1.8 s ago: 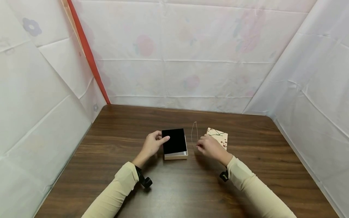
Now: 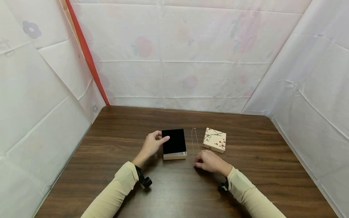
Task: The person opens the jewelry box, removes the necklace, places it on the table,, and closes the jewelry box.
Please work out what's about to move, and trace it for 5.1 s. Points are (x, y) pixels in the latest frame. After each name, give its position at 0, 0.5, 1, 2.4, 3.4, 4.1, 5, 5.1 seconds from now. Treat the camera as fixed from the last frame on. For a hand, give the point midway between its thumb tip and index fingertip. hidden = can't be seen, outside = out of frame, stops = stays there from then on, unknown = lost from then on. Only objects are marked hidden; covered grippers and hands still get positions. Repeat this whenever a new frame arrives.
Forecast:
right hand: (191, 166) (190, 164) (190, 161) (184, 142) (181, 138) (179, 137) stops

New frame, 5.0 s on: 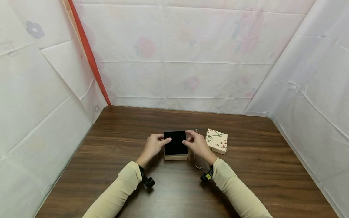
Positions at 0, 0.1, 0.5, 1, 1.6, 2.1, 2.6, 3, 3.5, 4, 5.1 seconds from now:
right hand: (179, 137) (179, 137) (179, 137) (179, 138) (179, 139) (179, 140) (179, 140) (178, 140) (177, 143) (176, 144) (174, 149)

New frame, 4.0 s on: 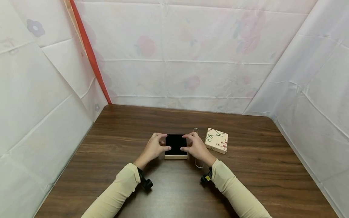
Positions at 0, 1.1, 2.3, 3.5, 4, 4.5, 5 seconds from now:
left hand: (164, 142) (166, 145) (168, 148) (167, 148) (168, 148) (168, 149) (167, 145)
right hand: (177, 143) (175, 148) stops

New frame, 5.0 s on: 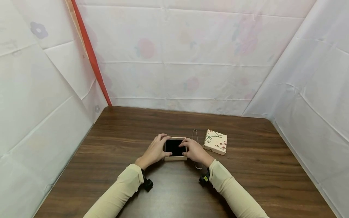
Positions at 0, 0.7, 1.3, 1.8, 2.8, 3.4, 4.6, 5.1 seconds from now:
right hand: (176, 151) (177, 147) (180, 144) (185, 141) (199, 139) (207, 140) (211, 142) (211, 142)

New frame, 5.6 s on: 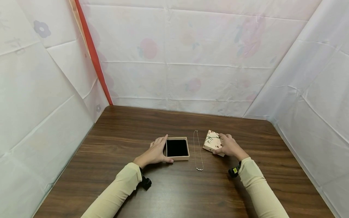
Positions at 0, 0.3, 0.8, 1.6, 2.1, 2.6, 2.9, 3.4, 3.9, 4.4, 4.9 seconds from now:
cream floral box lid: (214, 142) (213, 141) (211, 140) (204, 138) (200, 139) (195, 140) (191, 140) (184, 143) (181, 144) stops
right hand: (212, 143) (211, 142) (209, 141) (202, 139) (197, 139) (192, 141) (187, 142) (180, 144) (177, 145) stops

